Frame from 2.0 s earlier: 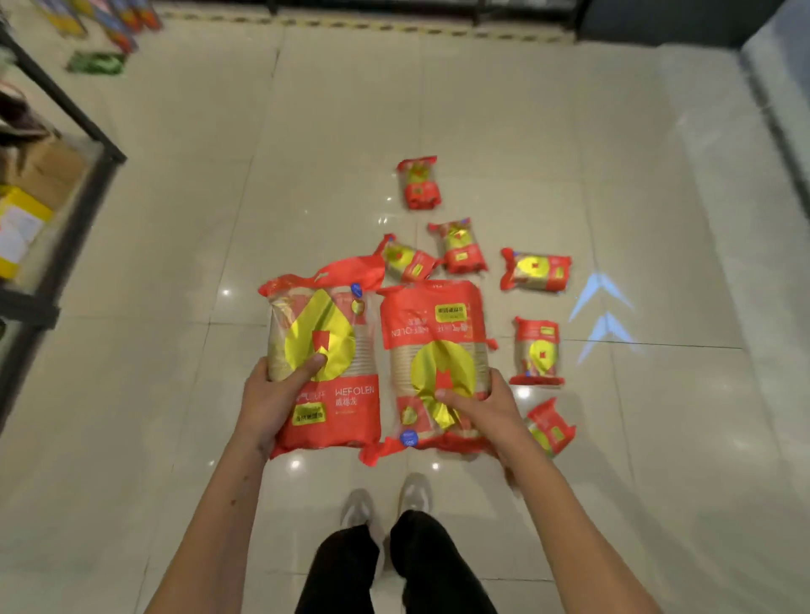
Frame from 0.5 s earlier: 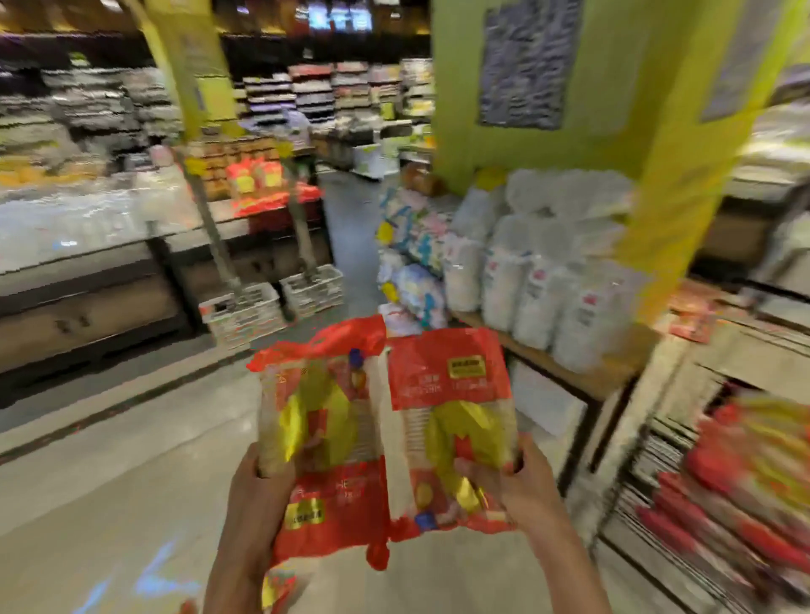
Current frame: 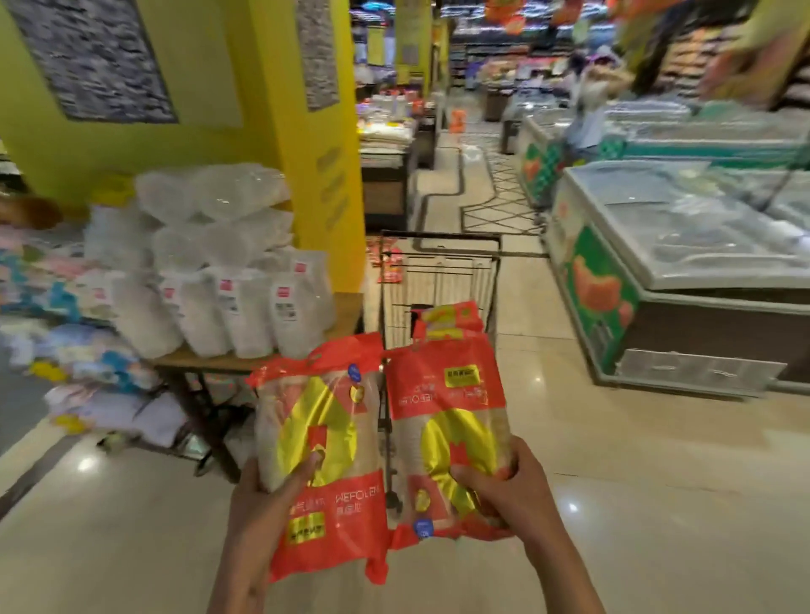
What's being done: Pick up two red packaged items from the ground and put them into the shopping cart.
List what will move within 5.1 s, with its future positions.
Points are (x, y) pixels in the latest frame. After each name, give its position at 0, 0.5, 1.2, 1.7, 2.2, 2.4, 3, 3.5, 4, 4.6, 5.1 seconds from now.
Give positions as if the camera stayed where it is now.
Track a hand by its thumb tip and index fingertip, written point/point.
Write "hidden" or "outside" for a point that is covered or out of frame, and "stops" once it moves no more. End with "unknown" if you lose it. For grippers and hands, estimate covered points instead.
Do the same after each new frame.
red and gold noodle packet: (321, 458) (458, 390) (508, 289) (487, 254) (476, 253) (474, 271) (456, 309) (456, 321) (461, 308) (497, 286) (497, 286)
red and gold noodle packet: (449, 437) (571, 392) (579, 281) (534, 238) (493, 229) (478, 241) (456, 292) (455, 299) (461, 290) (483, 256) hidden
left hand: (320, 462)/(298, 448) (460, 382)/(429, 380) (508, 283)/(480, 290) (487, 252)/(467, 266) (474, 260)/(459, 277) (471, 273)/(458, 296) (453, 299)/(444, 341) (455, 317)/(452, 343) (457, 312)/(450, 331) (500, 299)/(485, 316) (630, 441)/(626, 471)
right hand: (451, 476)/(482, 444) (568, 420)/(593, 409) (582, 297)/(593, 288) (539, 248)/(543, 240) (499, 242)/(492, 239) (483, 249)/(472, 252) (465, 295)/(461, 300) (468, 303)/(468, 303) (469, 297)/(468, 300) (475, 279)/(457, 278) (548, 400)/(524, 407)

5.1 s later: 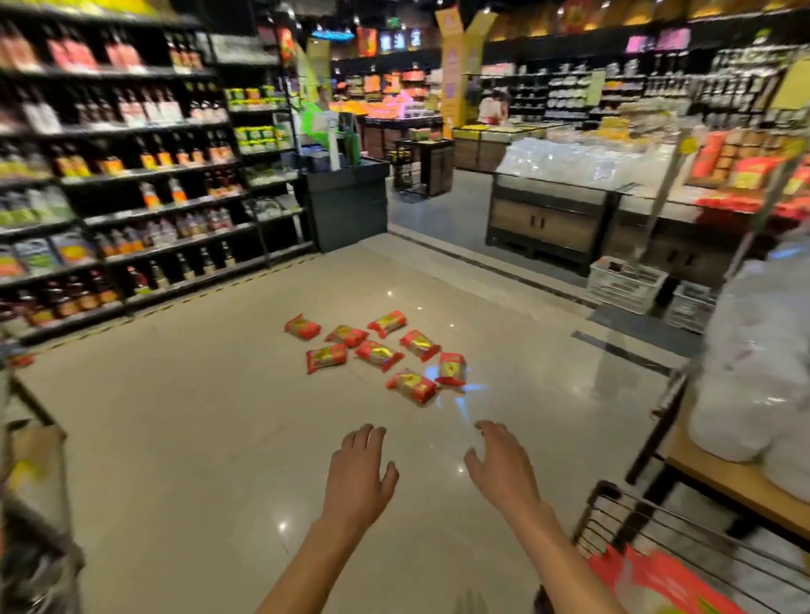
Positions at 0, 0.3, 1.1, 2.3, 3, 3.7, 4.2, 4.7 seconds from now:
red and gold noodle packet: (413, 386) (413, 386) (413, 386) (413, 386) (411, 385) (413, 383) (421, 299) (441, 203)
red and gold noodle packet: (452, 370) (452, 370) (452, 370) (452, 370) (452, 370) (450, 363) (453, 290) (477, 201)
left hand: (392, 471)/(383, 442) (349, 406)/(342, 383) (354, 292)/(352, 283) (411, 285)/(403, 283) (416, 370)/(407, 380) (417, 368)/(410, 378) (424, 286)/(415, 290) (443, 194)/(436, 196)
right hand: (472, 453)/(477, 428) (406, 394)/(411, 377) (388, 295)/(396, 291) (439, 280)/(445, 280) (446, 363)/(460, 368) (446, 357)/(454, 359) (452, 284)/(457, 283) (473, 196)/(483, 195)

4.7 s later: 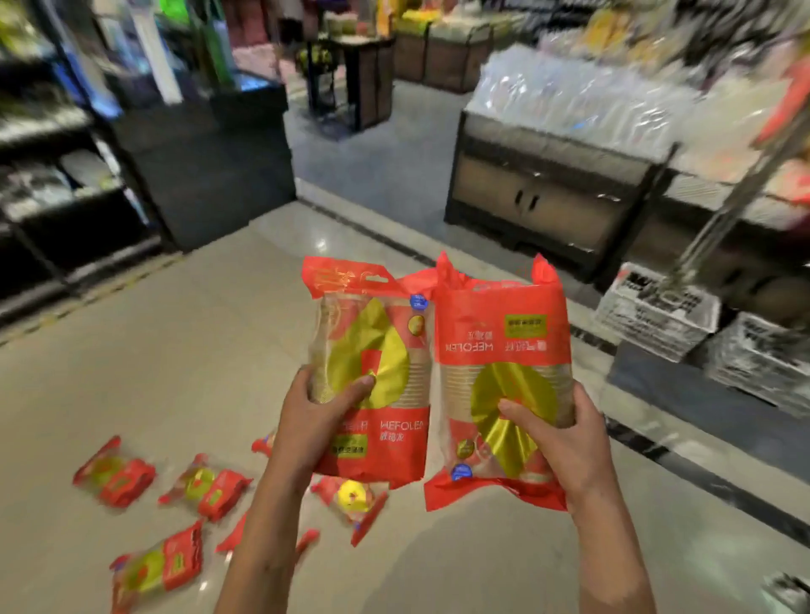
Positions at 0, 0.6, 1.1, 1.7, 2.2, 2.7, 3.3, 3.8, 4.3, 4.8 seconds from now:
red and gold noodle packet: (370, 377) (413, 501) hidden hidden hidden hidden hidden hidden hidden hidden
red and gold noodle packet: (502, 384) outside hidden hidden hidden hidden hidden hidden hidden hidden
left hand: (373, 384)/(347, 371) (390, 552)/(403, 471) unknown
right hand: (500, 410)/(532, 379) outside unknown

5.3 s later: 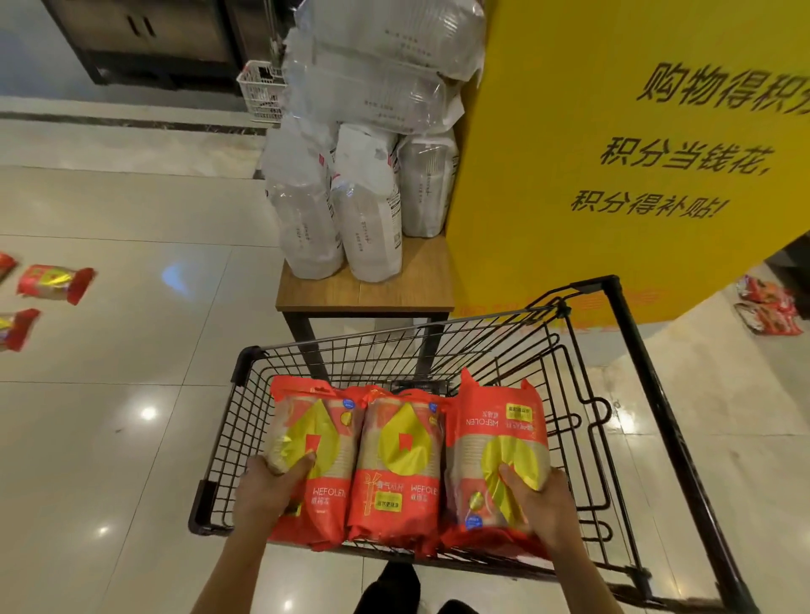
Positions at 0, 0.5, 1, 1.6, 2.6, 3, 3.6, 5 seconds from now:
red and gold noodle packet: (313, 462) (317, 446) stops
red and gold noodle packet: (13, 330) (13, 330) (13, 330) (13, 330) (13, 330) (13, 330) (13, 330) outside
left hand: (314, 459)/(280, 476) (346, 481)/(309, 441) outside outside outside outside outside outside
right hand: (498, 474)/(520, 476) (479, 451)/(491, 413) (73, 613)/(83, 540) outside outside outside outside outside

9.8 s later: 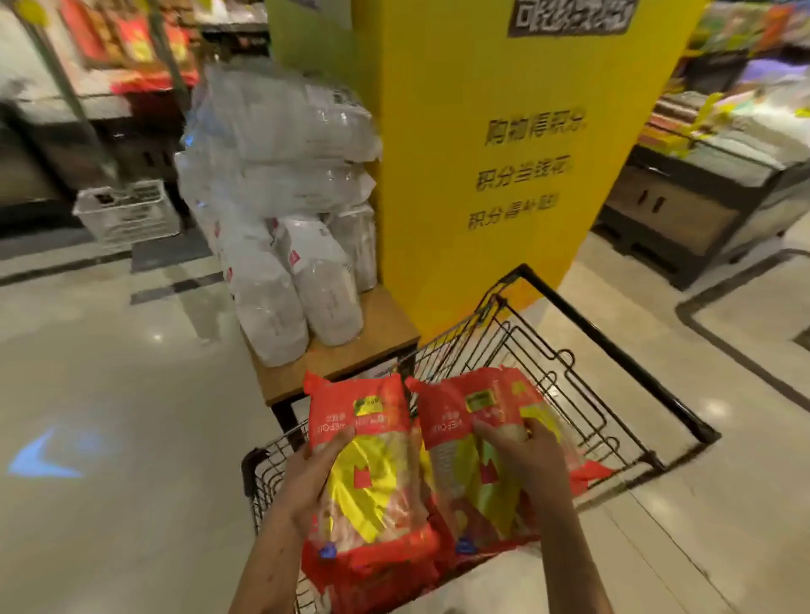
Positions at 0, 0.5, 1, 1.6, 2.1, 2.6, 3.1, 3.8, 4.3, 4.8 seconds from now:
red and gold noodle packet: (363, 466) (385, 494) (387, 500) (387, 504) (374, 523) (374, 523) hidden hidden hidden hidden
red and gold noodle packet: (471, 462) (465, 465) (467, 468) (465, 472) (470, 442) hidden hidden hidden hidden hidden
left hand: (356, 438)/(353, 438) (383, 468)/(365, 489) (386, 469)/(360, 485) (377, 468)/(343, 493) (318, 481)/(255, 486) outside unknown
right hand: (474, 420)/(503, 425) (452, 428)/(466, 448) (461, 435)/(478, 434) (459, 431)/(466, 416) (355, 437)/(346, 417) outside unknown

